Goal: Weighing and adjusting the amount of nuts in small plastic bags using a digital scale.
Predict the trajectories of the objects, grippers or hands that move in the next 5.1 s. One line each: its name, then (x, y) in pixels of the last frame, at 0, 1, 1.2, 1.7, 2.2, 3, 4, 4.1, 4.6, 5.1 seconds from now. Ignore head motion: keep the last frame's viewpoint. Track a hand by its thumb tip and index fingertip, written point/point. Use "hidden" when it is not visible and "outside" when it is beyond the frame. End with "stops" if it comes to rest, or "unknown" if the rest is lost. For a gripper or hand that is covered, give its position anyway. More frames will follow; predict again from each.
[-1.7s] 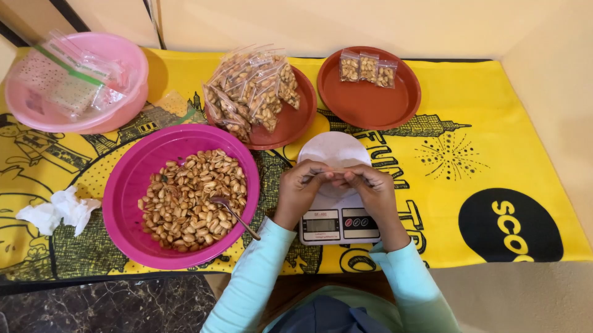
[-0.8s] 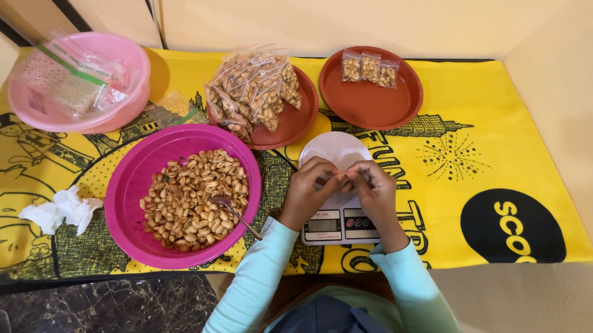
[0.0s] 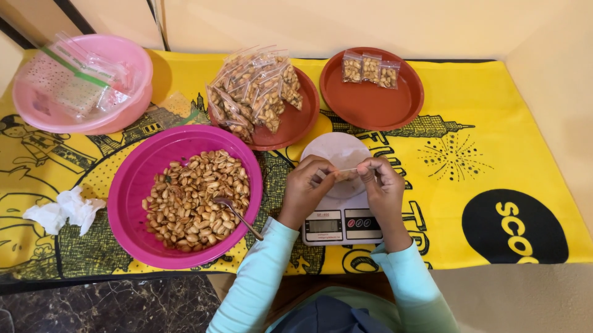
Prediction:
left hand: (334, 172)/(334, 170) (336, 180)/(333, 161) (345, 186)/(342, 167) (337, 181)/(337, 166) (342, 180)/(334, 179) (341, 179)/(337, 174) (344, 180)/(346, 172) (344, 181)/(347, 175) (342, 181)/(341, 183) (330, 166)/(336, 169)
right hand: (362, 167)/(360, 168) (338, 183)/(340, 169) (341, 181)/(344, 176) (335, 185)/(339, 171) (342, 181)/(347, 168) (345, 181)/(357, 167) (346, 176)/(349, 177) (347, 176)/(350, 179) (344, 179)/(346, 176) (338, 179)/(341, 172)

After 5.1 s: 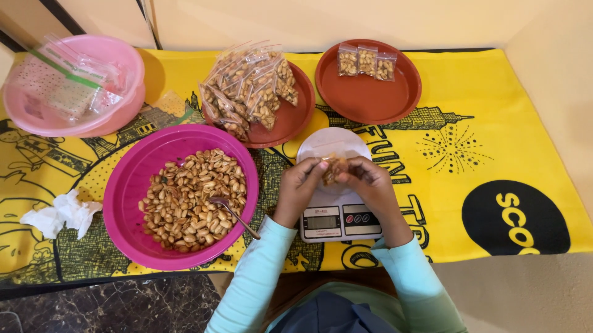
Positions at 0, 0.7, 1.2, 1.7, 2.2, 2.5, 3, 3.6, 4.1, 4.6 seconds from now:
left hand: (325, 163)/(331, 166) (342, 181)/(336, 159) (339, 182)/(334, 159) (338, 182)/(332, 170) (338, 180)/(331, 160) (336, 178)/(328, 160) (333, 171)/(329, 163) (340, 178)/(330, 158) stops
right hand: (333, 175)/(337, 169) (334, 177)/(338, 166) (339, 176)/(342, 167) (338, 175)/(340, 167) (341, 175)/(346, 163) (339, 177)/(345, 162) (337, 178)/(343, 162) (341, 173)/(349, 155) stops

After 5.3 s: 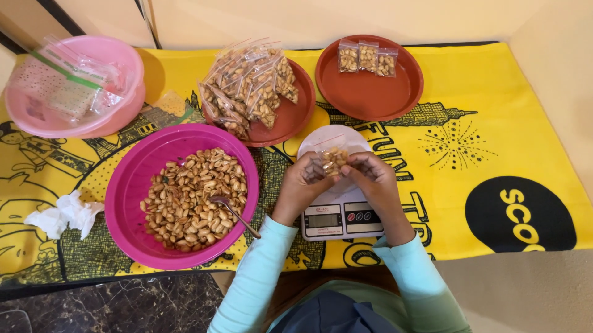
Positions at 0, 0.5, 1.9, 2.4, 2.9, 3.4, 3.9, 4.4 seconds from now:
small zip bag of peanuts: (333, 158) (332, 164) (345, 161) (397, 72) (388, 61) stops
left hand: (341, 179)/(332, 157) (325, 163)/(328, 173) (312, 159)/(324, 157) (317, 162)/(330, 161) (322, 163)/(332, 163) (321, 164)/(331, 164) (325, 168)/(324, 174) (309, 165)/(315, 162)
right hand: (342, 169)/(345, 160) (338, 174)/(342, 161) (350, 158)/(350, 150) (408, 78)/(409, 70) (397, 60)/(398, 54) (386, 68)/(386, 60) (322, 78)/(318, 73) (260, 128)/(265, 103)

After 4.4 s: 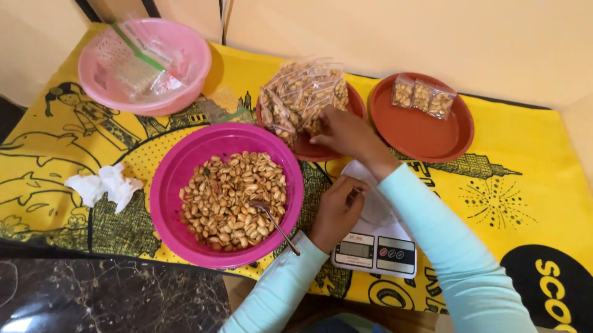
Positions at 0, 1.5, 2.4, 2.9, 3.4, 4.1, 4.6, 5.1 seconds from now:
small zip bag of peanuts: (315, 120) (385, 188) (385, 188) (385, 185) (382, 179) (381, 186) (380, 190) (385, 190)
left hand: (360, 190)/(367, 189) (356, 181)/(362, 186) (356, 183)/(362, 186) (357, 183)/(362, 186) (357, 182)/(363, 188) (370, 190)/(371, 192) (377, 195)/(370, 185) (382, 202)/(370, 199)
right hand: (314, 142)/(323, 120) (432, 182)/(428, 166) (408, 190)/(408, 181) (383, 209)/(376, 199) (383, 202)/(376, 195) (384, 194)/(385, 194) (378, 208)/(380, 209) (379, 205)/(390, 211)

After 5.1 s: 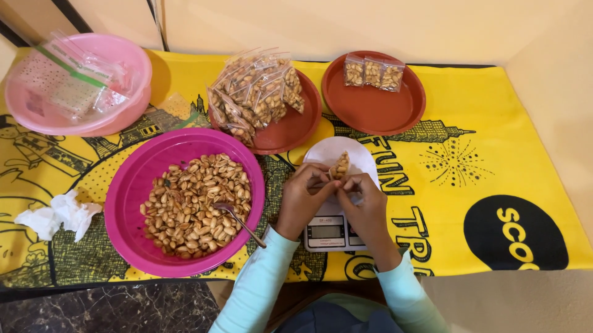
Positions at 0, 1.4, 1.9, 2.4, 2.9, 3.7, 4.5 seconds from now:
small zip bag of peanuts: (340, 169) (338, 174) (338, 173) (337, 177) (340, 182) (336, 190) (338, 196)
left hand: (338, 181)/(327, 180) (338, 185)/(339, 189) (338, 187)/(340, 192) (333, 186)/(334, 191) (335, 192)/(335, 167) (342, 194)/(341, 168) (349, 201)/(350, 178)
right hand: (337, 185)/(347, 188) (345, 189)/(345, 199) (348, 190)/(344, 201) (350, 186)/(348, 195) (353, 184)/(353, 188) (341, 199)/(345, 197) (347, 201)/(348, 203)

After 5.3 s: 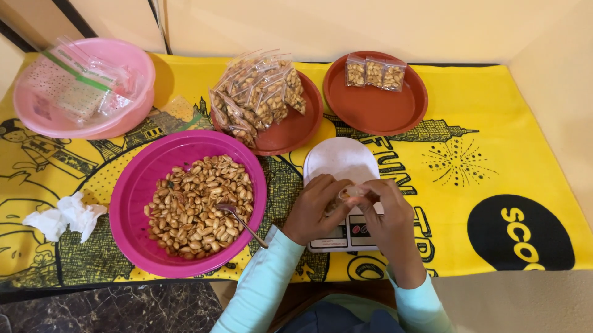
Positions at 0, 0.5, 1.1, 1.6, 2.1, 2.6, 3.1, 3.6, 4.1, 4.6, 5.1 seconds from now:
small zip bag of peanuts: (347, 194) (346, 195) (350, 194) (354, 194) (351, 167) (347, 167) (345, 166) (345, 166) (345, 166) (345, 167) (347, 148)
metal spoon: (242, 221) (242, 221) (242, 221) (242, 221) (242, 221) (242, 221) (242, 221) (229, 229) (249, 227) (402, 217) (375, 213)
left hand: (355, 198)/(356, 184) (349, 195)/(358, 179) (351, 196)/(355, 183) (358, 204)/(355, 179) (332, 178)/(329, 157) (323, 172)/(324, 156) (325, 172)/(320, 178) (312, 172)/(320, 167) (317, 176)/(325, 169) (330, 174)/(337, 155) (355, 139)/(353, 123)
right hand: (354, 196)/(362, 191) (357, 196)/(351, 194) (362, 190)/(358, 190) (364, 188)/(361, 183) (366, 166)/(363, 165) (360, 191)/(359, 184) (339, 210)/(336, 197) (250, 244)/(230, 238) (267, 255)/(256, 253) (425, 225)/(430, 225) (386, 224)/(390, 221)

